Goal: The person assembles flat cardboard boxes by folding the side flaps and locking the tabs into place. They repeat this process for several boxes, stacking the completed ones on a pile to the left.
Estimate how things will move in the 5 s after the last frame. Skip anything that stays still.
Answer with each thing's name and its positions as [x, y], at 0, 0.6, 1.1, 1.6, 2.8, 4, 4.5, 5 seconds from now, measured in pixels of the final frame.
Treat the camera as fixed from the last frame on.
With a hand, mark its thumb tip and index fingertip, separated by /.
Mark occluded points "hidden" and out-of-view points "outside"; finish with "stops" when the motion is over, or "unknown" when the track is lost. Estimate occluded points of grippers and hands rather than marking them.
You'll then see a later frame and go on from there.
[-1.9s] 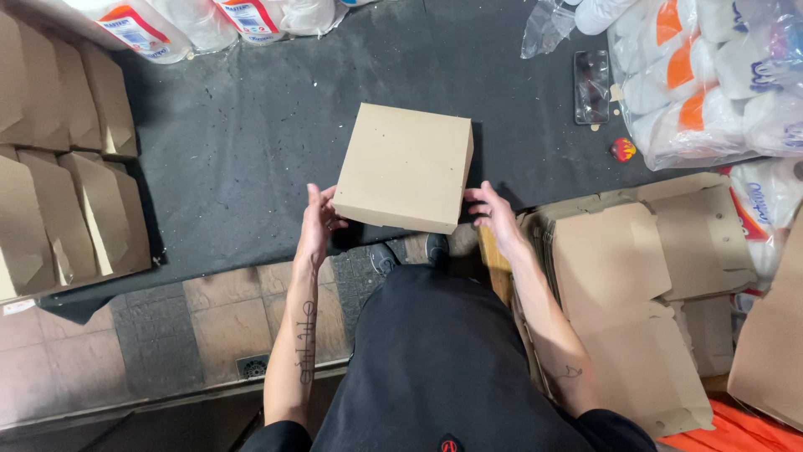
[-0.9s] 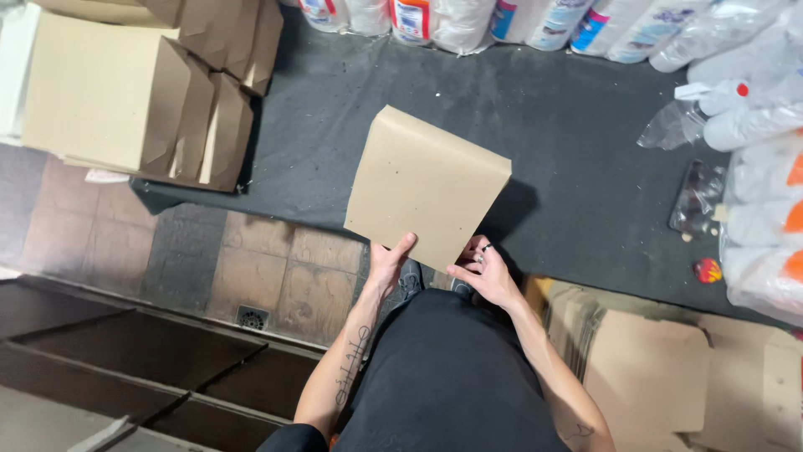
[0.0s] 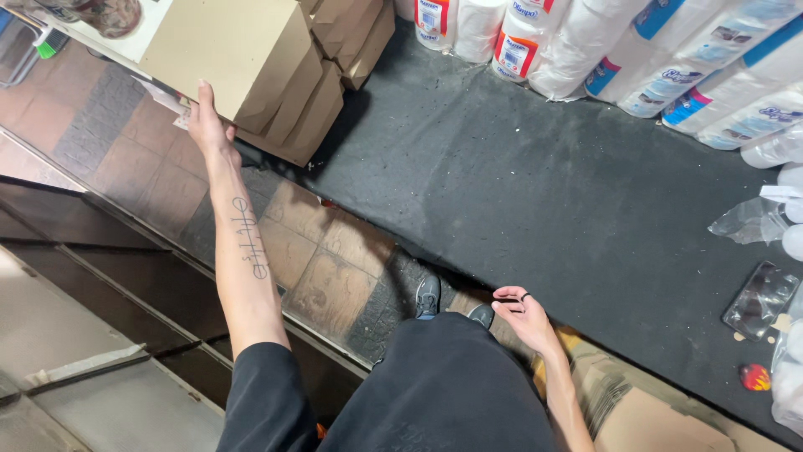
brown cardboard clamshell box: [228, 53] hidden hidden hidden hidden [314, 77] stops
brown cardboard clamshell box: [665, 429] [665, 429] [665, 429] outside [675, 257] [601, 210] [603, 202] [615, 212]
left hand: [204, 78]/[198, 91] [518, 278]/[516, 271] [538, 306]/[531, 299] [536, 309]/[528, 302] [508, 313]/[496, 307] [542, 242]/[542, 238] [543, 245]/[552, 244] [493, 271]/[510, 243]
right hand: [494, 306]/[499, 294] [554, 341]/[557, 341] [618, 445]/outside outside [532, 263]/[533, 262] [583, 262]/[579, 266] [565, 252]/[571, 260] [603, 266]/[600, 270]

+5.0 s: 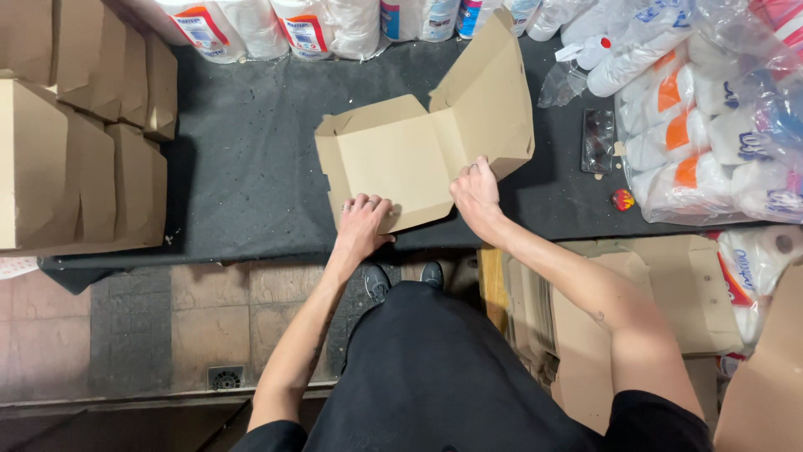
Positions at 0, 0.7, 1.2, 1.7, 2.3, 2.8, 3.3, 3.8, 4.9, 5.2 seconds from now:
brown cardboard clamshell box: [433, 144] [431, 147] [441, 146] [438, 171] [399, 158] [374, 158] [373, 154] stops
left hand: [389, 244]/[387, 212] [359, 223]/[359, 213] [377, 224]/[363, 223] [400, 251]/[406, 245] [412, 227]/[403, 218] [415, 213]/[407, 211] [414, 213]/[407, 212] [385, 233]/[383, 214] [449, 213]/[441, 213] [446, 213]/[439, 213]
right hand: [467, 188]/[468, 192] [404, 210]/[414, 216] [402, 229]/[408, 221] [470, 238]/[477, 212] [444, 269]/[453, 237] [475, 217]/[473, 210] [452, 212]/[456, 209] [461, 217]/[457, 202] [449, 219]/[452, 199] [450, 220]/[451, 207]

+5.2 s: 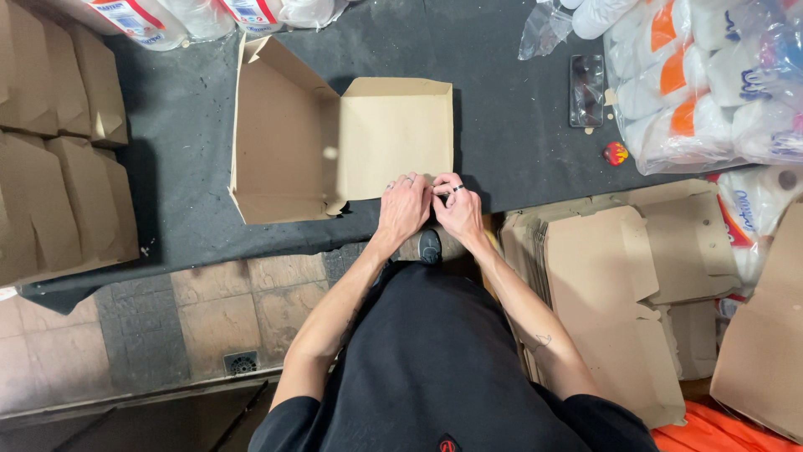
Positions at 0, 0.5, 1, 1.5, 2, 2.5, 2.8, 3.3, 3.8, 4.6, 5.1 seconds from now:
brown cardboard clamshell box: [339, 138] [342, 138] [332, 143] [339, 143] [325, 145] [321, 141] [354, 130] [346, 111] [348, 113] stops
left hand: [431, 192]/[424, 192] [337, 221]/[334, 208] [323, 209]/[325, 211] [340, 205]/[345, 210] [332, 206]/[336, 209] [332, 222]/[323, 216] [308, 261]/[314, 251] [390, 216]/[394, 209] [389, 203]/[397, 198] [309, 232]/[314, 233] [316, 218]/[318, 213]
right hand: [435, 199]/[435, 186] [438, 193]/[436, 194] [360, 199]/[365, 206] [369, 200]/[358, 191] [357, 203]/[336, 192] [342, 206]/[325, 190] [391, 182]/[382, 178] [399, 224]/[405, 210] [413, 204]/[415, 204] [406, 199]/[408, 203] [382, 217]/[383, 203]

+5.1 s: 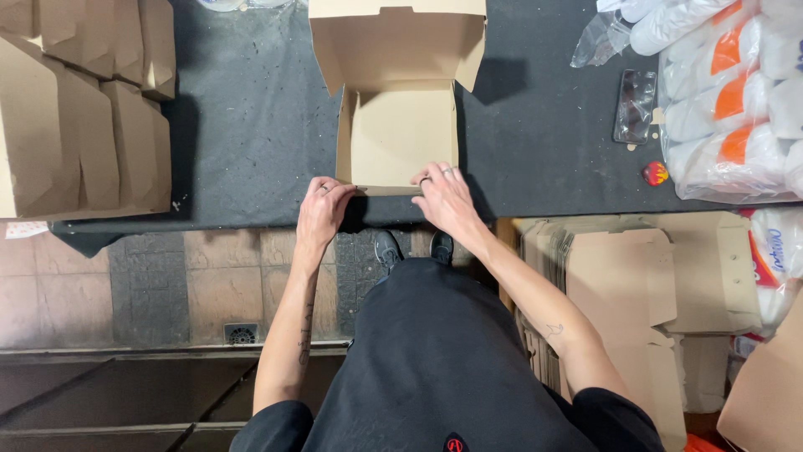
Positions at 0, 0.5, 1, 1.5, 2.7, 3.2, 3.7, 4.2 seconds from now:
brown cardboard clamshell box: [399, 98] [394, 96] [397, 94] [404, 99] [407, 145] [400, 145] [234, 163] outside
left hand: [351, 193]/[354, 189] [354, 195]/[357, 193] [363, 195]/[364, 187] [365, 199]/[363, 190] [349, 178]/[341, 177] [353, 187]/[339, 176] [209, 219]/[216, 215] outside
right hand: [416, 202]/[418, 188] [378, 197]/[376, 192] [390, 198]/[384, 185] [388, 204]/[388, 197] [461, 187]/[467, 186] [444, 194]/[453, 195] [393, 242]/[391, 224] [405, 246]/[404, 238]

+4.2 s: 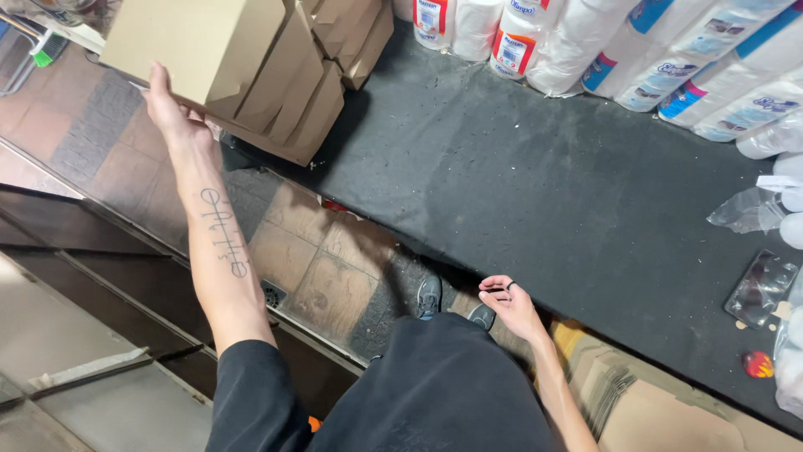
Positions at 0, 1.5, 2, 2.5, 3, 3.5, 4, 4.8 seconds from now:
brown cardboard clamshell box: [194, 44] [196, 49] [195, 43] [192, 47] [191, 50] [176, 52] stops
left hand: [158, 65]/[154, 75] [238, 91]/[223, 81] [227, 100]/[230, 86] [250, 100]/[225, 69] [219, 111]/[226, 92] [229, 133]/[212, 120] [234, 131]/[197, 128] [215, 122]/[183, 124]
right hand: [482, 294]/[483, 287] [488, 298]/[489, 289] [488, 298]/[488, 288] [487, 297]/[488, 288] [473, 293]/[472, 288] [318, 179]/[318, 153] [241, 94]/[253, 95] [245, 105]/[258, 107]

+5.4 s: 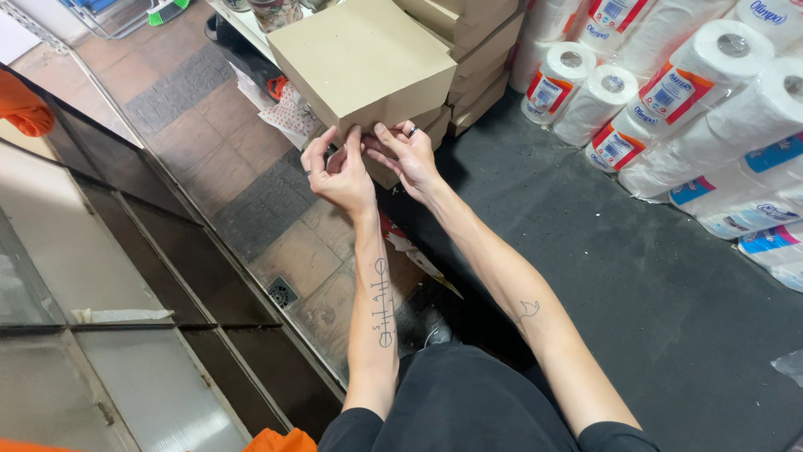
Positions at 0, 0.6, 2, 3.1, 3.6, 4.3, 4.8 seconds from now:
brown cardboard clamshell box: [361, 60] [371, 56] [515, 140] stops
flat cardboard box blank: outside outside outside outside outside outside [740, 398]
left hand: [356, 128]/[331, 129] [351, 128]/[335, 135] [457, 146]/[434, 121] [623, 441]/[619, 437] [631, 442]/[624, 436] outside outside
right hand: [374, 124]/[377, 126] [370, 121]/[373, 124] [503, 322]/[504, 317] outside outside outside [596, 355]/[589, 361]

